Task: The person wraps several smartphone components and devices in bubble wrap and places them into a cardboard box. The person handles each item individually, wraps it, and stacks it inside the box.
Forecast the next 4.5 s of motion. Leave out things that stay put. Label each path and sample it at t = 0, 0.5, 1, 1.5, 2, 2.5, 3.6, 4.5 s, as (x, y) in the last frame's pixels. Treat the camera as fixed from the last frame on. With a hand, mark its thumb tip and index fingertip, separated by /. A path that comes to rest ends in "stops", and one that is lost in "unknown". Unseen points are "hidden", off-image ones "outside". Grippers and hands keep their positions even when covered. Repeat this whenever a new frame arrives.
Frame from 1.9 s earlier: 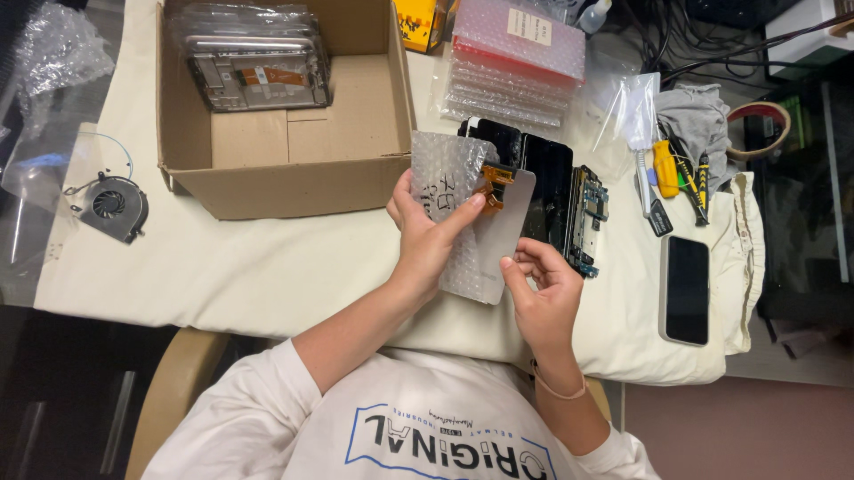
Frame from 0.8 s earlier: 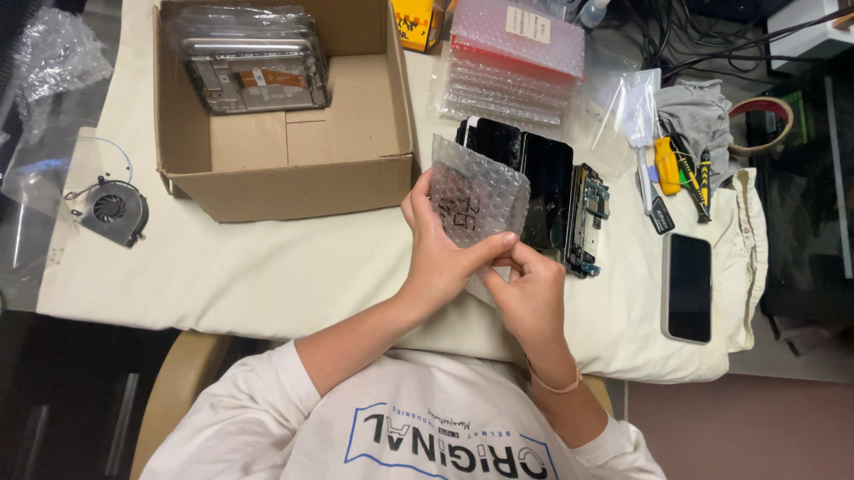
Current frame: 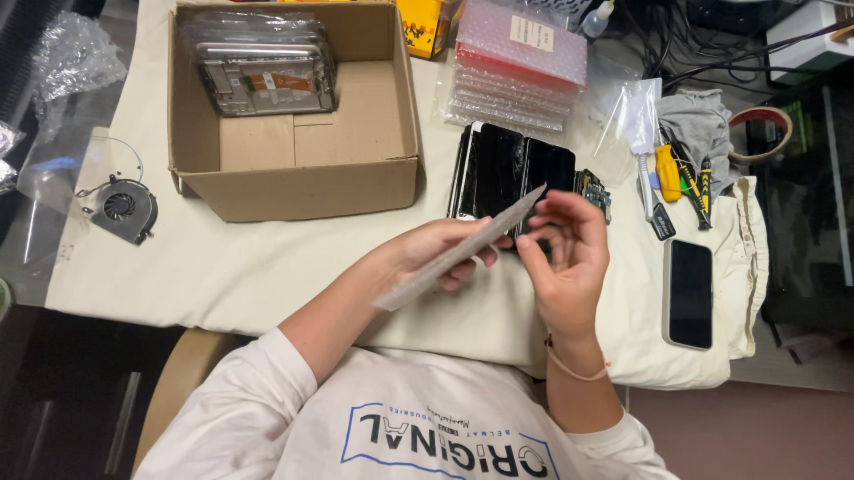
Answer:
clear bubble pouch with black handwriting: (462, 248) (438, 176) (289, 87) (285, 83) (291, 90) (291, 74) (270, 83) (270, 83)
clear bubble pouch with cream label: (523, 43) (523, 43) (523, 43) (523, 43) (523, 43) (523, 43) (544, 49) (452, 269)
left hand: (490, 222)/(507, 246) (273, 162)/(356, 152) (188, 90)/(199, 72) (202, 61)/(206, 79) (203, 72)/(208, 77) (293, 98)/(290, 65) (481, 42)/(474, 7) (459, 347)/(459, 215)
right hand: (522, 236)/(554, 196) (493, 163)/(504, 151) (339, 80)/(341, 71) (327, 79)/(327, 77) (321, 78)/(334, 54) (346, 98)/(356, 61) (595, 87)/(598, 81) (478, 279)/(482, 282)

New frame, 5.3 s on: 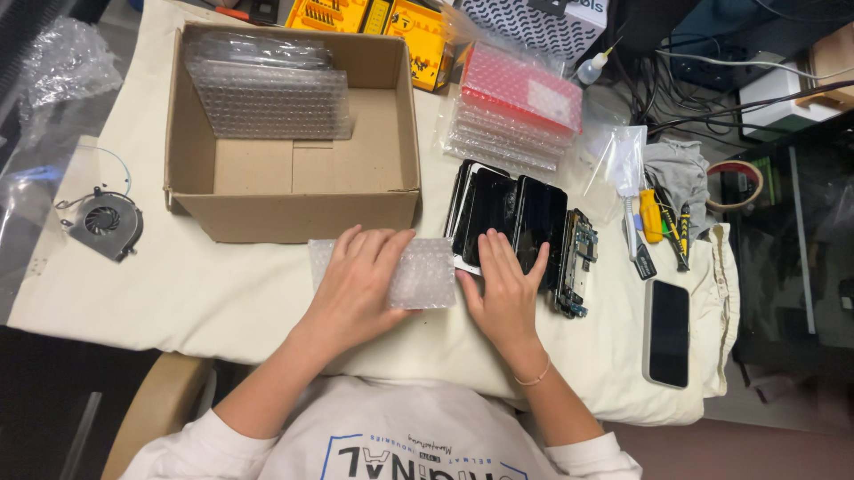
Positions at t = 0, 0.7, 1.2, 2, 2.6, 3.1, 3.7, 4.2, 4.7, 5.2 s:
clear bubble pouch with cream label: (384, 273) (380, 271) (387, 274) (386, 251) (414, 263) (415, 262) (454, 295) (398, 265) (340, 148) (285, 107)
black phone screen: (488, 213) (505, 200) (577, 214) (504, 275) (455, 275) (440, 270) (460, 297) (401, 271) (344, 150) (290, 115)
left hand: (417, 315)/(414, 233) (414, 311)/(409, 231) (421, 315)/(421, 232) (409, 308)/(434, 201) (429, 320)/(465, 219) (432, 316)/(470, 218) (466, 353)/(488, 239) (397, 313)/(432, 187) (269, 154)/(259, 153) (221, 119)/(198, 83)
right hand: (456, 269)/(479, 238) (493, 241)/(502, 220) (626, 251)/(606, 246) (593, 259)/(569, 267) (527, 257)/(501, 260) (497, 279)/(498, 259) (504, 302)/(497, 257) (437, 310)/(435, 284) (407, 157)/(415, 131) (338, 117)/(341, 110)

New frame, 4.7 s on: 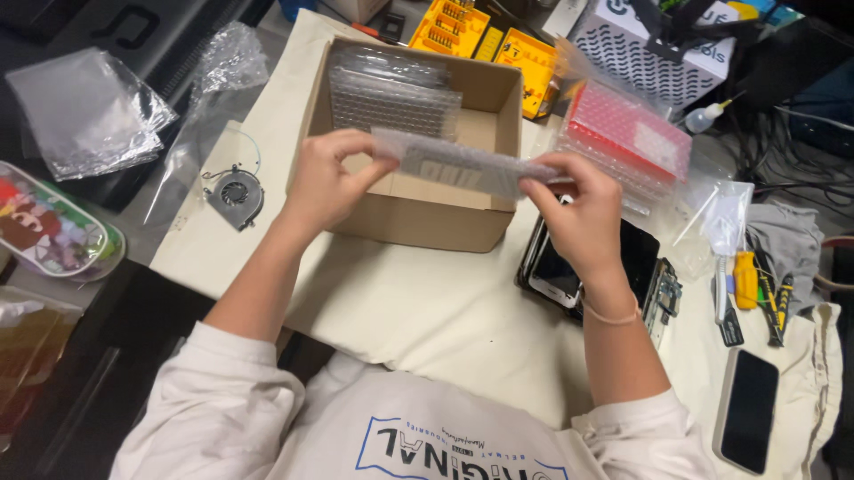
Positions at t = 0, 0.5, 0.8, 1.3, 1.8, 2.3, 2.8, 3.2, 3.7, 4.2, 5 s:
clear bubble pouch with cream label: (460, 165) (405, 119) (395, 121) (398, 121) (398, 120) (390, 121) stops
black phone screen: (460, 167) (406, 125) (395, 126) stops
clear bubble pouch with white label: (630, 131) (630, 131) (630, 131) (630, 131) (630, 131) (638, 127) (637, 130) (665, 157) (564, 330) (547, 340) (476, 286)
left hand: (400, 162)/(393, 159) (349, 122)/(337, 89) (327, 92)/(334, 94) (337, 101)/(333, 84) (339, 93)/(350, 66) (571, 124)/(601, 86) (591, 129)/(603, 90) (599, 141)/(597, 119) (507, 382)/(568, 324) (538, 416)/(566, 301) (489, 348)/(505, 256)
right hand: (520, 182)/(534, 160) (450, 133)/(454, 128) (432, 124)/(436, 118) (447, 125)/(452, 124) (506, 165)/(508, 158) (687, 168)/(693, 161) (686, 172)/(690, 165) (701, 214)/(720, 210) (631, 333)/(639, 326) (590, 328)/(583, 342) (535, 292)/(562, 262)

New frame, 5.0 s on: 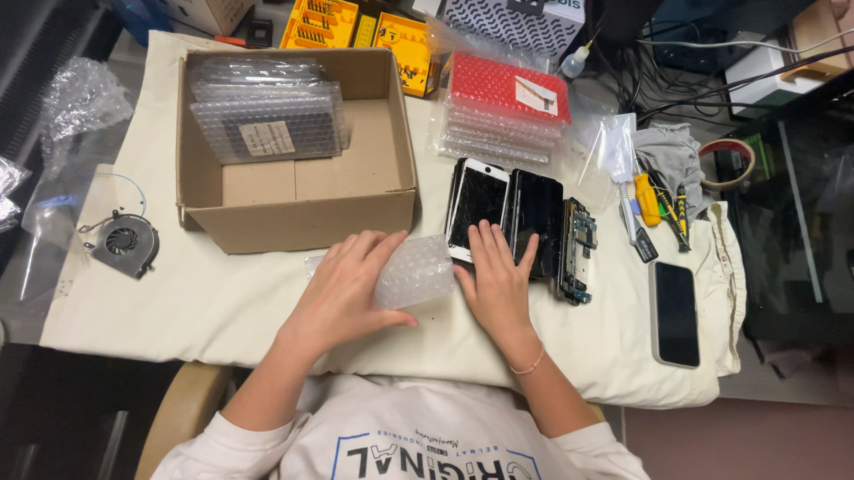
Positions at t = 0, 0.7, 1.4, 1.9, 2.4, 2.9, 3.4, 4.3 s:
clear bubble pouch with white label: (387, 273) (387, 273) (382, 271) (383, 278) (375, 263) (379, 251) (374, 247) (403, 258)
white-framed phone screen: (479, 209) (479, 215) (477, 218) (512, 222) (542, 228) (546, 243) (517, 262) (474, 269)
left hand: (411, 329)/(404, 236) (416, 325)/(407, 233) (415, 321)/(402, 234) (417, 332)/(405, 237) (408, 312)/(402, 220) (404, 302)/(413, 204) (401, 298)/(409, 195) (420, 317)/(447, 212)
right hand: (454, 264)/(469, 228) (453, 262)/(473, 246) (444, 262)/(464, 237) (512, 265)/(504, 240) (550, 260)/(577, 254) (582, 266)/(600, 247) (557, 279)/(574, 253) (519, 273)/(528, 245)

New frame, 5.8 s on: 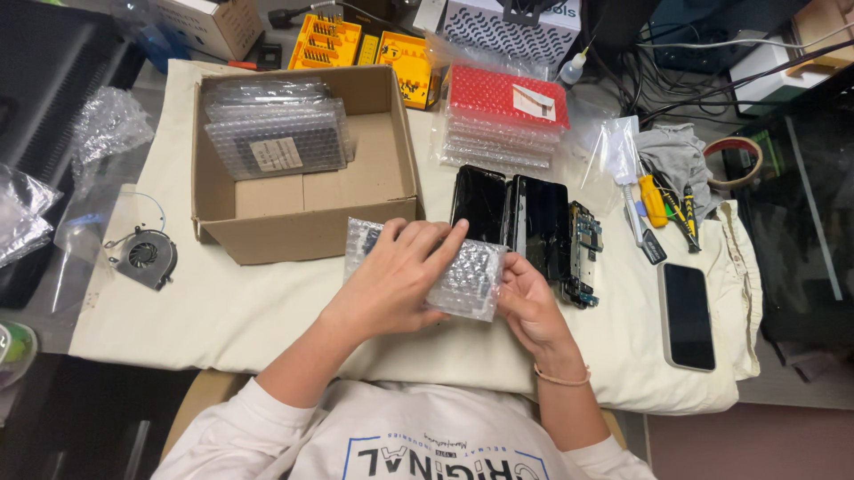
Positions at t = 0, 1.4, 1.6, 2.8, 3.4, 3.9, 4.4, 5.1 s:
clear bubble pouch with white label: (426, 269) (281, 142) (290, 128) (282, 150) stops
white-framed phone screen: (430, 271) (279, 145) (288, 128) (284, 154) stops
red bubble pouch: (507, 97) (507, 97) (507, 97) (507, 97) (514, 93) (518, 78) (500, 219) (456, 291)
left hand: (439, 319)/(465, 225) (230, 173)/(224, 166) (231, 158)/(225, 140) (474, 269)/(477, 235) (470, 103)/(463, 72) (471, 93)/(473, 68) (416, 195)/(477, 221) (461, 332)/(472, 261)
right hand: (490, 285)/(491, 263) (341, 163)/(339, 156) (342, 151)/(335, 142) (479, 248)/(494, 223) (559, 126)/(574, 110) (557, 122)/(569, 110) (542, 219)/(555, 200) (483, 320)/(495, 324)

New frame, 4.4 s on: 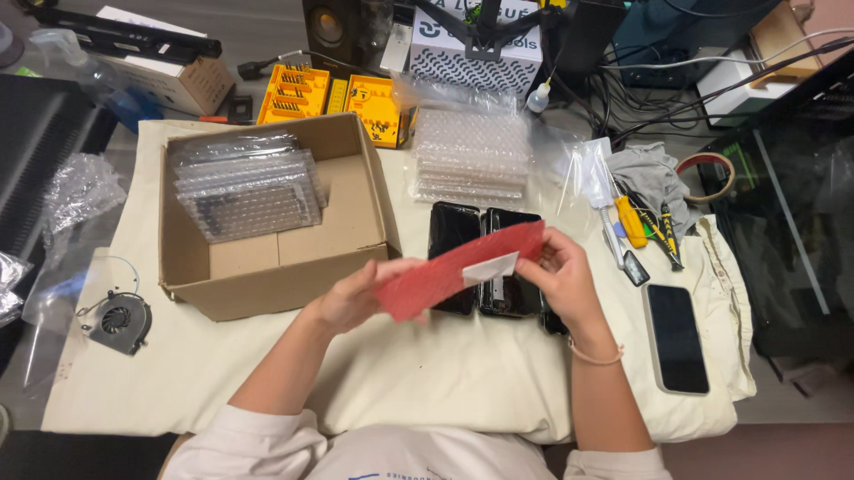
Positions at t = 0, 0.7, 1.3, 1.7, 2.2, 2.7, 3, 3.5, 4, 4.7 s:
red bubble pouch: (462, 269) (422, 346) (382, 306) (369, 303) (365, 309) (365, 317) (367, 319) (372, 314) (372, 311) (380, 315)
dark phone screen with orange flex cable: (454, 237) (454, 237) (454, 237) (456, 254) (530, 281) (506, 295) (485, 298) (485, 295) stops
left hand: (372, 256)/(440, 271) (430, 389)/(440, 311) (403, 339)/(384, 269) (395, 332)/(372, 261) (391, 346)/(385, 265) (401, 354)/(395, 267) (405, 352)/(401, 270) (419, 344)/(418, 272) (421, 332)/(422, 270) (427, 340)/(426, 275)
right hand: (509, 262)/(519, 242) (451, 375)/(465, 378) (437, 318)/(443, 274) (470, 297)/(456, 279) (585, 283)/(579, 267) (558, 290)/(555, 279) (513, 287)/(531, 273) (499, 285)/(534, 271) (482, 284)/(534, 255) (453, 291)/(547, 251)

